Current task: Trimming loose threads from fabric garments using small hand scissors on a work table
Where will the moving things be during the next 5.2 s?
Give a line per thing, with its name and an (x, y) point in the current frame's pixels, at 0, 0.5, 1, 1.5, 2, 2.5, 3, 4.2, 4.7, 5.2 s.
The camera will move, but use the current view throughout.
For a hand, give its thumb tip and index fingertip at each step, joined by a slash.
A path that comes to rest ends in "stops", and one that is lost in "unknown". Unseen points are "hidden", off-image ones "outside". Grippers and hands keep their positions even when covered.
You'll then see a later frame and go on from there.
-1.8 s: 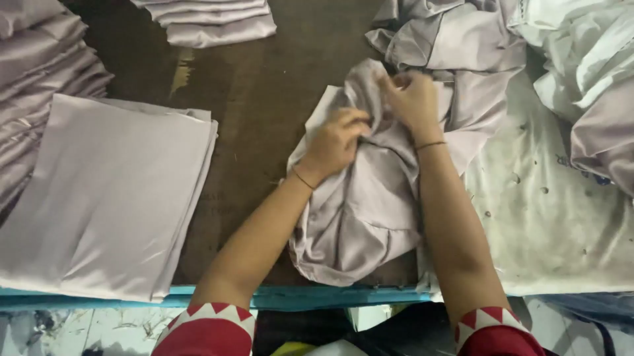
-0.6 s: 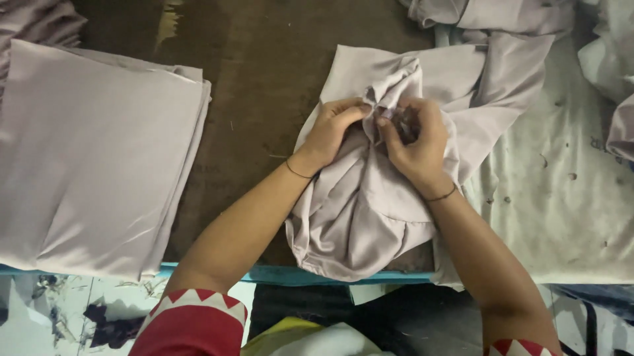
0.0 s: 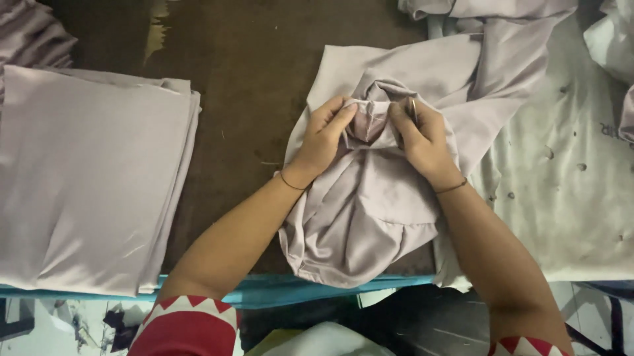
small red-handled thread snips: (413, 113) (411, 127) (420, 125) (434, 112) (404, 123) (399, 125) (432, 120) (406, 126) (431, 130) (446, 117)
left hand: (352, 107)/(361, 111) (360, 115)/(365, 129) (379, 129)/(381, 121) (371, 119)/(373, 111) (371, 123)/(373, 118) (377, 126)/(380, 120) (376, 127)/(377, 121) (377, 122)/(377, 118) (375, 125)/(376, 119) (363, 105)/(364, 99)
right hand: (395, 106)/(393, 130) (371, 133)/(391, 106) (390, 115)/(388, 125) (422, 103)/(411, 84) (392, 125)/(394, 111) (388, 122)/(387, 111) (407, 107)/(405, 105) (391, 124)/(398, 113) (401, 117)/(406, 111) (414, 104)/(415, 104)

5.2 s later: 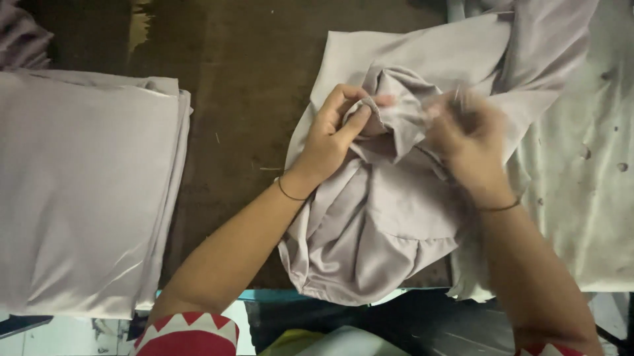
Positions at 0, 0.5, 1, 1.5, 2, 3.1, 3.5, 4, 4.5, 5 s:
small red-handled thread snips: (464, 117) (425, 121) (439, 119) (447, 118) (412, 129) (567, 72) (459, 133) (468, 111) (461, 131) (416, 141)
left hand: (367, 105)/(368, 98) (359, 96)/(377, 84) (385, 121)/(381, 109) (379, 116)/(383, 110) (382, 116)/(387, 108) (374, 111)/(377, 106) (364, 100)/(370, 96) (373, 106)/(382, 101) (366, 109)/(378, 110) (380, 113)/(393, 128)
right hand: (426, 101)/(428, 101) (403, 122)/(403, 122) (415, 115)/(413, 124) (434, 105)/(435, 68) (390, 130)/(400, 111) (549, 55)/(561, 72) (426, 138)/(426, 138) (439, 107)/(442, 92) (413, 124)/(431, 112) (380, 138)/(391, 116)

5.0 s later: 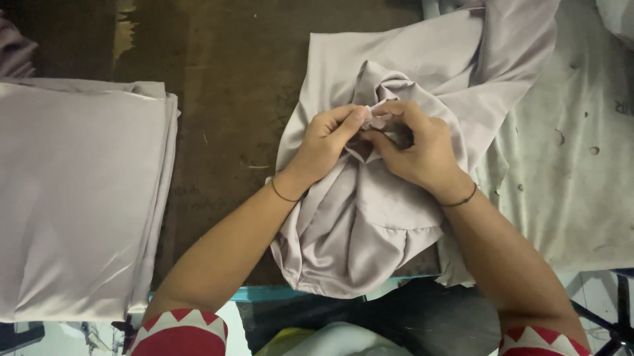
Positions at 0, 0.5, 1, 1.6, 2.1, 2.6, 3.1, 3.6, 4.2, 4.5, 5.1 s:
small red-handled thread snips: (399, 133) (399, 142) (414, 118) (401, 133) (401, 134) (399, 137) (401, 136) (401, 135) (434, 126) (541, 80) (525, 74)
left hand: (363, 108)/(377, 123) (357, 109)/(371, 121) (355, 104)/(360, 112) (358, 106)/(364, 121) (358, 104)/(365, 122) (361, 106)/(366, 123) (361, 106)/(368, 123) (359, 107)/(366, 124) (361, 111)/(367, 130) (362, 110)/(369, 126) (366, 114)/(372, 123)
right hand: (365, 133)/(374, 111) (368, 131)/(375, 129) (408, 116)/(401, 72) (373, 136)/(384, 116) (378, 138)/(388, 118) (376, 139)/(385, 119) (376, 134)/(384, 124) (376, 139)/(383, 117) (387, 114)/(390, 115) (530, 58)/(516, 61) (513, 52)/(513, 75)

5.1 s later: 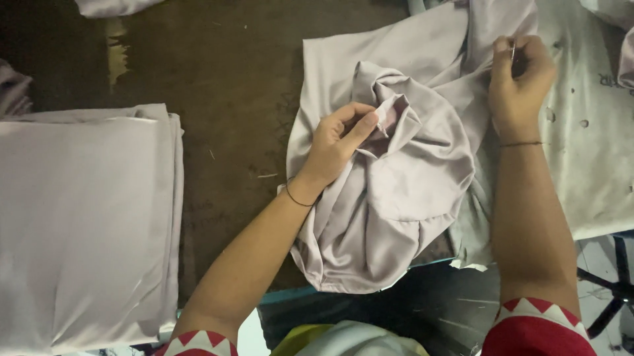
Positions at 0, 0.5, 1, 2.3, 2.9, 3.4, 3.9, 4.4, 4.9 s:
small red-handled thread snips: (516, 59) (509, 60) (480, 61) (416, 112) (412, 120) (416, 122) (419, 119) (411, 120) (414, 120)
left hand: (373, 116)/(379, 123) (385, 121)/(381, 120) (376, 118)/(382, 121) (372, 106)/(381, 107) (367, 109)/(373, 111) (376, 109)/(383, 112) (354, 108)/(360, 111) (372, 106)/(380, 112) (369, 108)/(376, 112)
right hand: (503, 39)/(505, 61) (496, 43)/(493, 56) (466, 57)/(468, 37) (398, 114)/(405, 94) (399, 121)/(404, 112) (396, 126)/(399, 111) (404, 123)/(407, 112) (395, 123)/(396, 113) (399, 123)/(401, 112)

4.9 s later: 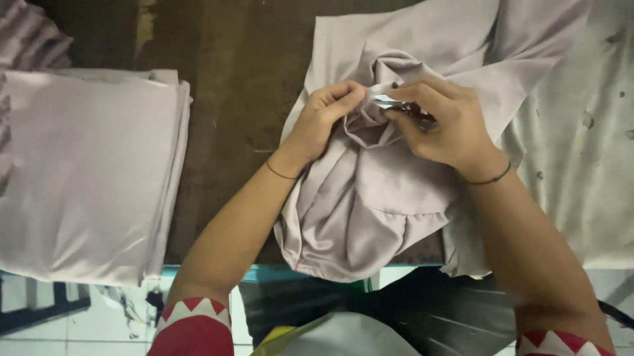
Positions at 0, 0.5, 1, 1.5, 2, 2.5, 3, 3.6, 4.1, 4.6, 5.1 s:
mauve satin garment: (380, 148) (380, 148) (380, 148) (381, 149) (381, 148) (383, 148) (383, 148) (384, 151) (386, 147) (408, 145) (426, 134)
small red-handled thread snips: (404, 107) (395, 106) (453, 86) (421, 99) (442, 90) (464, 93) (450, 104) (601, 48) (592, 62) (595, 62) (597, 61)
left hand: (362, 91)/(370, 96) (361, 89)/(370, 98) (360, 92)/(364, 107) (369, 115)/(375, 93) (372, 117)/(375, 90) (375, 122)/(377, 100) (356, 90)/(360, 85) (335, 89)/(336, 115) (264, 50)/(277, 59) (485, 50)/(478, 45) (573, 36)/(558, 2)
right hand: (390, 109)/(390, 96) (387, 109)/(382, 97) (429, 73)/(442, 60) (382, 112)/(410, 97) (412, 98)/(424, 94) (441, 82)/(453, 68) (425, 86)/(432, 79) (577, 33)/(570, 49) (563, 70)/(569, 72) (581, 30)/(632, 44) (590, 52)/(599, 49)

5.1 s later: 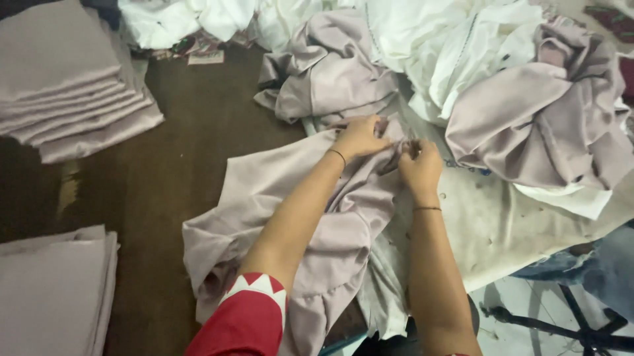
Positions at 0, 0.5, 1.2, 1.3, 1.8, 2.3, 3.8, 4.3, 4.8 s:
mauve satin garment: (332, 218) (302, 216) (246, 282) (251, 278) (230, 295) (233, 295) (252, 299) (246, 295) (246, 296)
small red-handled thread snips: (413, 151) (449, 136) (315, 165) (323, 156) (288, 210) (339, 193) (363, 167) (370, 163) (350, 180)
left hand: (394, 140)/(381, 122) (321, 94)/(326, 77) (257, 170)/(253, 152) (250, 162)/(246, 155) (201, 141)/(204, 128) (195, 142)/(186, 126) (300, 204)/(301, 202) (249, 195)/(263, 203) (241, 200)/(251, 217)
right hand: (407, 148)/(411, 145) (440, 119)/(436, 121) (273, 182)/(272, 159) (283, 171)/(287, 157) (245, 224)/(230, 206) (301, 181)/(281, 157) (310, 143)/(318, 170) (331, 149)/(334, 166) (308, 172)/(309, 192)

